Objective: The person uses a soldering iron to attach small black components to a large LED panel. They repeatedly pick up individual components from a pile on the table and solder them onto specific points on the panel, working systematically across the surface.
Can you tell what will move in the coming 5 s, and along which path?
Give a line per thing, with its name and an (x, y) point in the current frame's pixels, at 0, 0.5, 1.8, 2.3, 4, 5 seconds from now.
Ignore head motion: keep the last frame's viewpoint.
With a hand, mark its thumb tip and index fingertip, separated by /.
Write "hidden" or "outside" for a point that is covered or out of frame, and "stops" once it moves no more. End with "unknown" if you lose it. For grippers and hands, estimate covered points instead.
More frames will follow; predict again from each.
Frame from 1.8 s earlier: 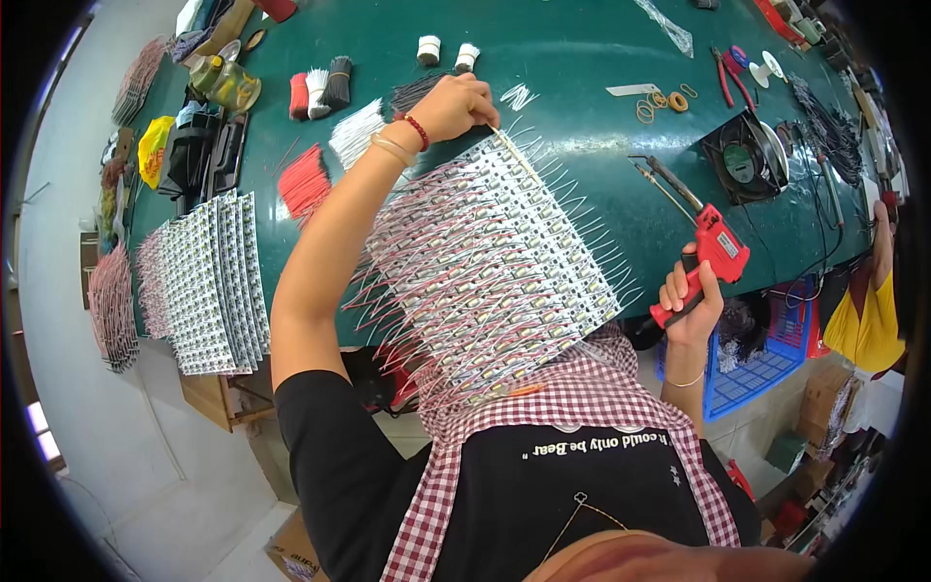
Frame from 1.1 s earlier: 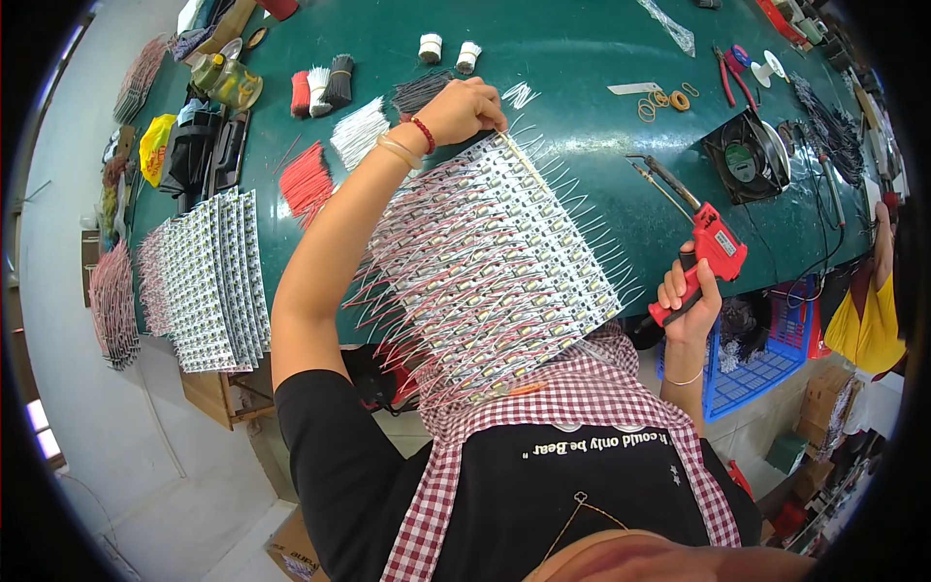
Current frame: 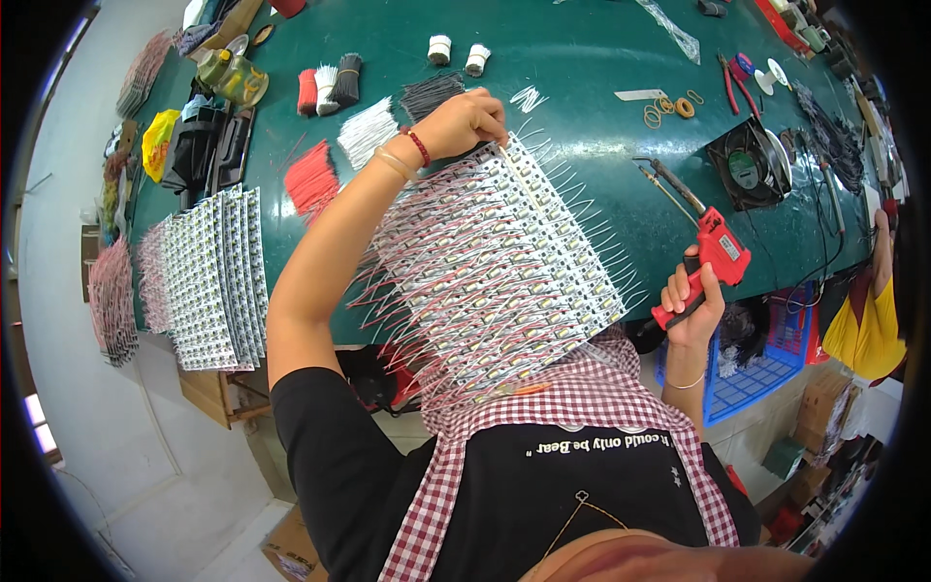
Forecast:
thin wooden stick: (525, 178) (511, 166) (550, 191) (559, 201) (576, 227) (578, 246)
left hand: (489, 137)/(504, 145) (470, 124)/(482, 126) (511, 150)/(527, 153) (524, 159)/(537, 164) (545, 184)/(556, 188) (540, 199)/(560, 209)

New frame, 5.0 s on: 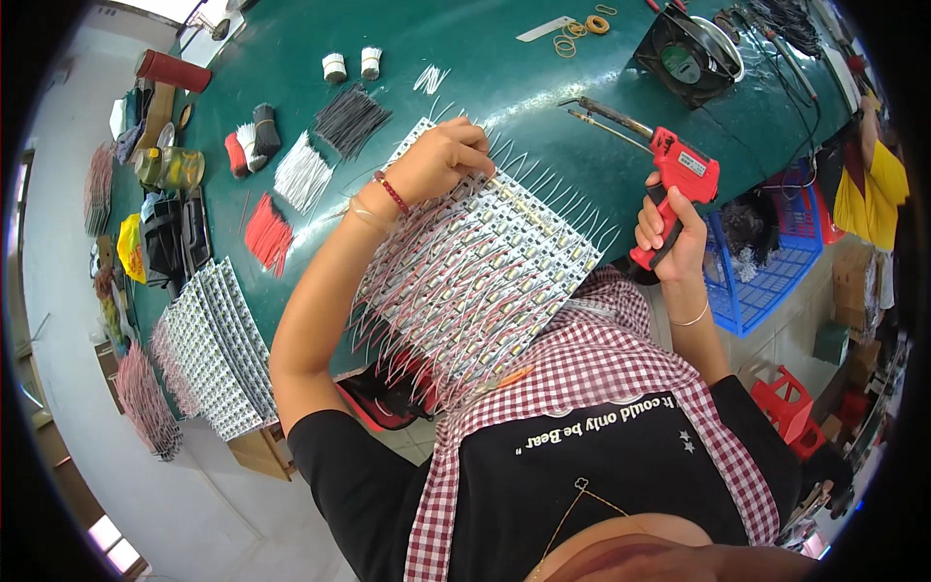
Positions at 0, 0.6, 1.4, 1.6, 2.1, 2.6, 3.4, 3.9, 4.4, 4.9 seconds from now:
thin wooden stick: (524, 202) (522, 216) (532, 199) (534, 192) (551, 201) (569, 210) (590, 247) (584, 259) (573, 278) (558, 285)
left hand: (468, 169)/(491, 172) (458, 177)/(482, 181) (457, 168)/(486, 171) (465, 165)/(489, 167) (486, 171)/(508, 172) (504, 179)/(524, 180) (542, 207)/(555, 209) (523, 212)/(551, 224) (510, 238)/(534, 245) (499, 248)/(516, 240)
right hand: (676, 185)/(652, 179) (656, 187)/(634, 183) (671, 180)/(643, 175) (679, 185)/(651, 179) (683, 186)/(655, 180) unknown

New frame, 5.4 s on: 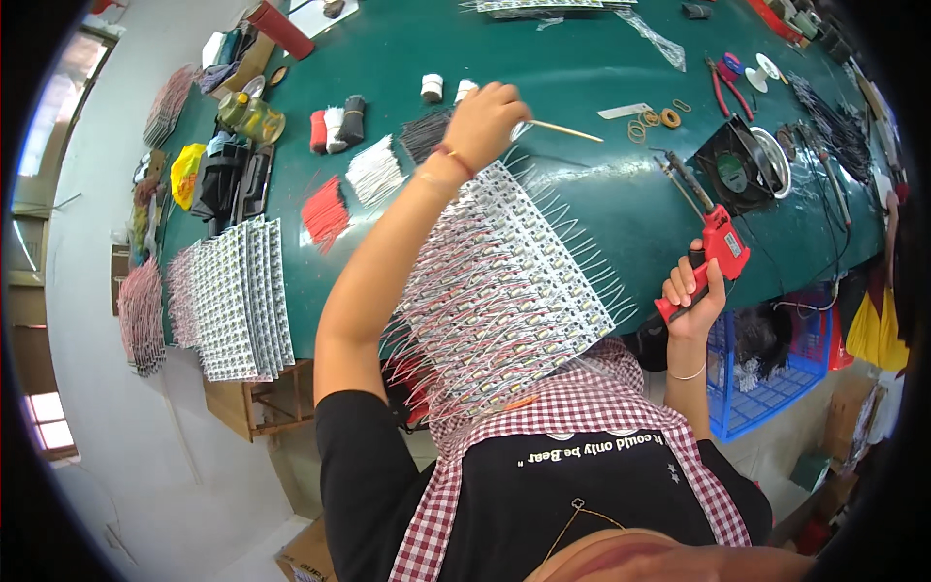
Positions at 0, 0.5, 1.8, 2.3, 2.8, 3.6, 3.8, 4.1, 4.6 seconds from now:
red soldering gun: (719, 239) (745, 251) (734, 240) (719, 234) (724, 236) (701, 231) (705, 232) (686, 217) (688, 218)
thin wooden stick: (564, 129) (620, 124) stops
left hand: (516, 118)/(524, 120) (567, 182)/(544, 136) (536, 294)/(526, 241) (547, 344)/(520, 293) (538, 347)/(527, 298) (555, 381)/(551, 328) (536, 371)/(519, 349) (449, 173)/(445, 167) (462, 153)/(459, 147)
right hand: (718, 259)/(697, 243) (742, 273)/(722, 251) (731, 261)/(708, 243) (719, 257)/(694, 240) (722, 260)/(696, 242) (700, 257)/(671, 242) (704, 258)/(679, 244) (690, 240)/(662, 227) (691, 240)/(665, 231)

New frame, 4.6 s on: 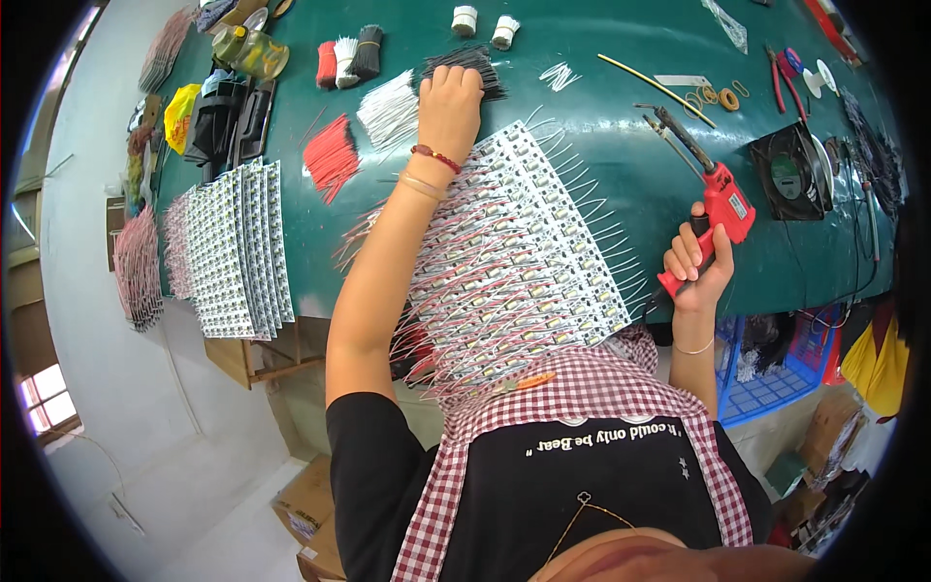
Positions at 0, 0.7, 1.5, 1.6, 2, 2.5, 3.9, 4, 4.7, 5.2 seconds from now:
red soldering gun: (723, 199) (724, 202) (725, 201) (726, 201) (726, 203) (745, 186) (661, 148) (660, 146) (649, 148) (636, 163)
small bunch of black wires: hidden (453, 88) (459, 63) (459, 60) (471, 86) (486, 98) (594, 202) (598, 205) (598, 203) (589, 215)
left hand: (481, 94)/(479, 87) (463, 87)/(477, 82) (479, 82)/(470, 77) (468, 68)/(465, 68) (475, 93)/(488, 88) (485, 106)/(500, 96) (580, 206)/(585, 198) (583, 208)/(588, 200) (586, 210)/(590, 206) (578, 225)/(584, 218)
right hand: (723, 223)/(697, 208) (725, 224)/(699, 208) (724, 222)/(699, 206) (725, 224)/(700, 207) (724, 224)/(699, 207) (741, 216)/(709, 189) (624, 202)/(623, 179) (628, 197)/(624, 170) (619, 202)/(618, 172) (600, 226)/(612, 213)

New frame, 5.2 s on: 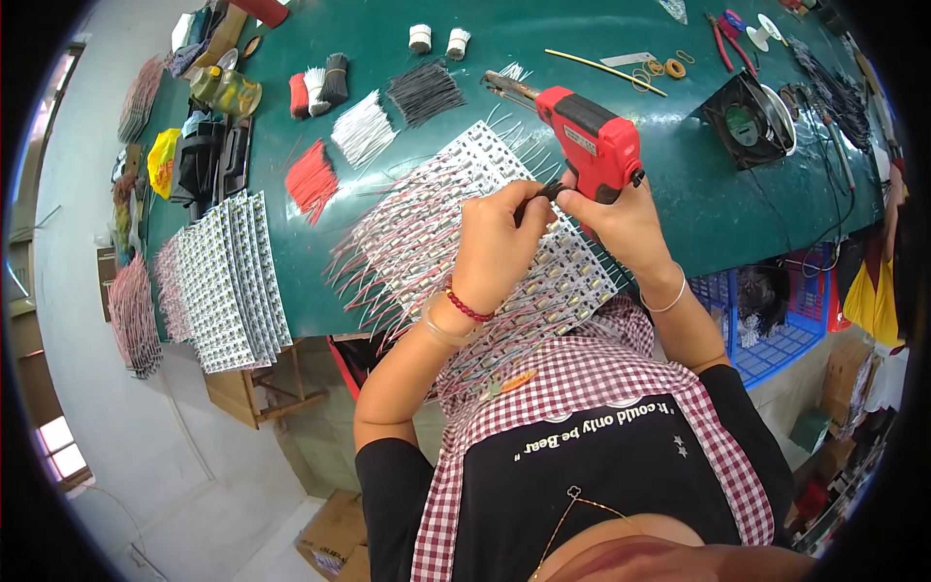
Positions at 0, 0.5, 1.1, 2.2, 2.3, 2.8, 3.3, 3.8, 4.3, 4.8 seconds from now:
red soldering gun: (583, 134) (566, 148) (597, 139) (584, 151) (582, 150) (584, 160) (589, 163) (606, 158) (610, 178) (616, 187)
small bunch of black wires: (550, 191) (547, 195) (552, 205) (474, 145) (472, 144) (472, 145) (474, 146) (472, 146) (486, 158) (489, 159)
left hand: (541, 202)/(546, 196) (538, 201)/(536, 191) (538, 213)/(541, 202) (449, 162)/(463, 147) (450, 161)/(462, 146) (452, 162)/(466, 146) (455, 165)/(468, 148) (454, 163)/(465, 147) (465, 177)/(480, 161) (469, 178)/(484, 162)
right hand: (560, 197)/(571, 185) (557, 201)/(565, 164) (569, 198)/(572, 165) (572, 186)/(575, 183) (573, 188)/(577, 187) (570, 201)/(577, 200) (574, 205)/(582, 203) (592, 197)/(597, 201) (596, 219)/(602, 223) (601, 229)/(601, 219)

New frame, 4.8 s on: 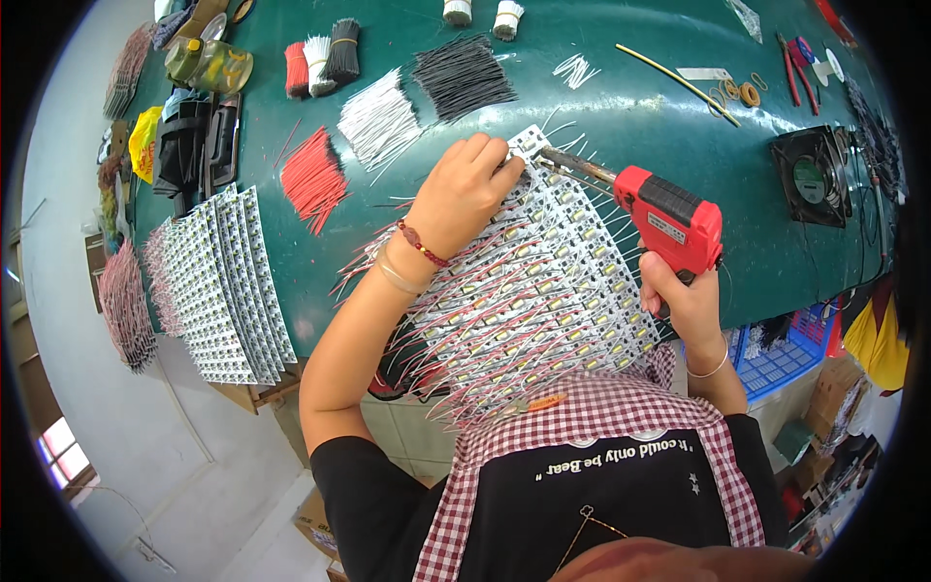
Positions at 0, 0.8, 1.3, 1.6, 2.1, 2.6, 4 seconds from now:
red soldering gun: (662, 214) (666, 216) (682, 232) (667, 236) (676, 239) (687, 253) (674, 259)
small bunch of black wires: (525, 162) (527, 164) (537, 172) (541, 179) (540, 180) (554, 194) (549, 194)
left hand: (501, 180)/(519, 164) (504, 182)/(517, 166) (509, 192)/(530, 174) (514, 198)/(536, 181) (515, 198)/(533, 182) (526, 212)/(548, 193) (523, 214)/(544, 192)
right hand: (643, 257)/(642, 243) (642, 259)/(647, 258) (659, 274)/(661, 274) (646, 277)/(650, 270) (656, 277)/(649, 256) (663, 291)/(664, 297) (653, 295)/(649, 285)

